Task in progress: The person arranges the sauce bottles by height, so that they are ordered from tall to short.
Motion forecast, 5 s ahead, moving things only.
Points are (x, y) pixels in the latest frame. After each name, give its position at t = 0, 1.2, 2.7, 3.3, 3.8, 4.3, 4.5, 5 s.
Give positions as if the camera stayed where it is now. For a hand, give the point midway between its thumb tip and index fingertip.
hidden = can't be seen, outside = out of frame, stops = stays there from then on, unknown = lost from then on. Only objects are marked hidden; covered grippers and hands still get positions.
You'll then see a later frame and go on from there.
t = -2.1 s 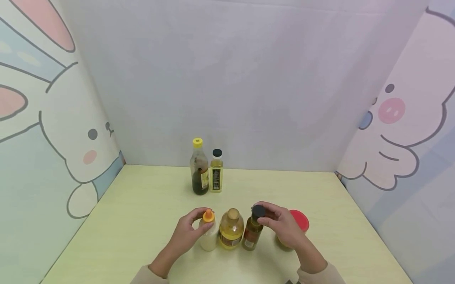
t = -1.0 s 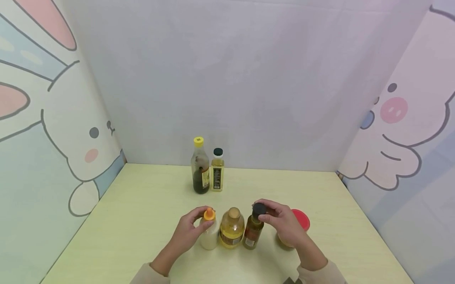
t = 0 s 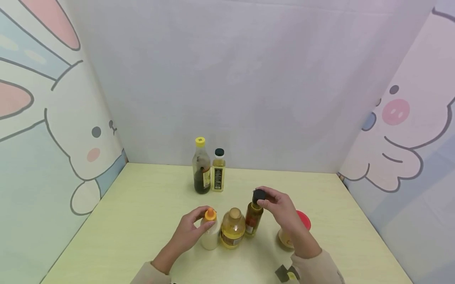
small black-capped oil bottle with red label: (254, 215) (249, 192) (241, 177) (237, 175) (234, 176) stops
right hand: (257, 197) (252, 174) (243, 158) (238, 157) (235, 157) stops

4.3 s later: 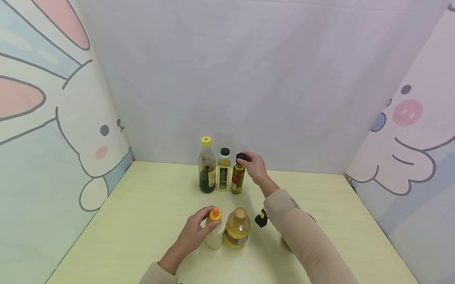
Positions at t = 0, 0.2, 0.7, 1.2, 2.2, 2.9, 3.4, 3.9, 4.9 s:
right hand: (239, 157) (239, 157) (237, 157) (237, 157) (241, 154) (246, 157) (249, 160) (254, 162) (268, 169)

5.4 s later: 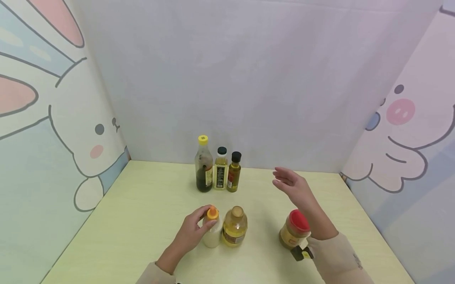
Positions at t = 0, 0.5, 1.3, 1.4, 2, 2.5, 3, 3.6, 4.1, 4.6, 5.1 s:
white squeeze bottle with orange nozzle: (211, 230) (211, 231) (211, 231) (211, 231) (211, 231) (211, 231) (211, 230) (212, 230) (212, 228) (212, 226) (213, 221)
left hand: (215, 216) (215, 216) (215, 216) (215, 216) (215, 216) (215, 216) (215, 216) (216, 216) (215, 214) (214, 209) (215, 204)
right hand: (275, 176) (284, 188) (296, 202) (297, 204) (300, 214) (301, 220) stops

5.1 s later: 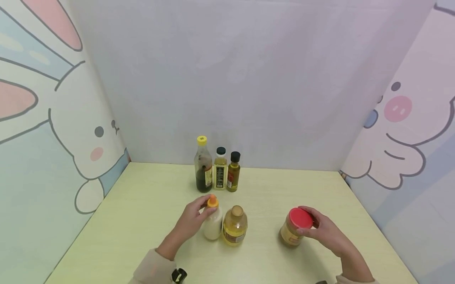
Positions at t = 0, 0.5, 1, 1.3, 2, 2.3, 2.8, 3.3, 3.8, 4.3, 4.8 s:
white squeeze bottle with orange nozzle: (213, 221) (215, 213) (221, 204) (223, 201) (230, 196) (232, 194) (237, 191) (242, 191) (248, 188) stops
left hand: (214, 204) (218, 196) (224, 188) (226, 184) (234, 179) (236, 177) (242, 175) (248, 173) (253, 170) stops

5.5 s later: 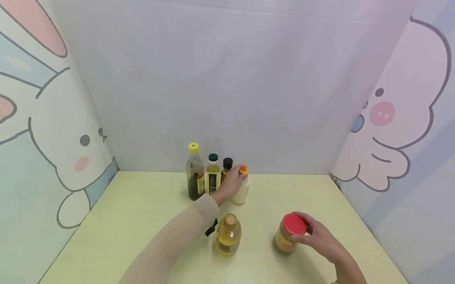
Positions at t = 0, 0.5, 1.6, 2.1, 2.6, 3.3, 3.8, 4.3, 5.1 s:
left hand: (246, 170) (246, 170) (245, 169) (244, 169) (244, 168) (244, 168) (242, 169) (240, 172) (237, 178)

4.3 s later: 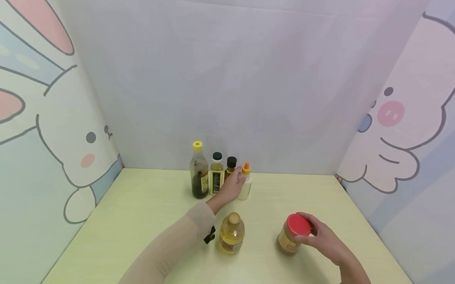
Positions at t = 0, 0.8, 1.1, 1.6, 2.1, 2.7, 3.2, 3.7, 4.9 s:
left hand: (244, 172) (241, 177) (239, 180) (238, 191) (238, 199) (237, 209) (239, 215) (237, 220) (237, 220)

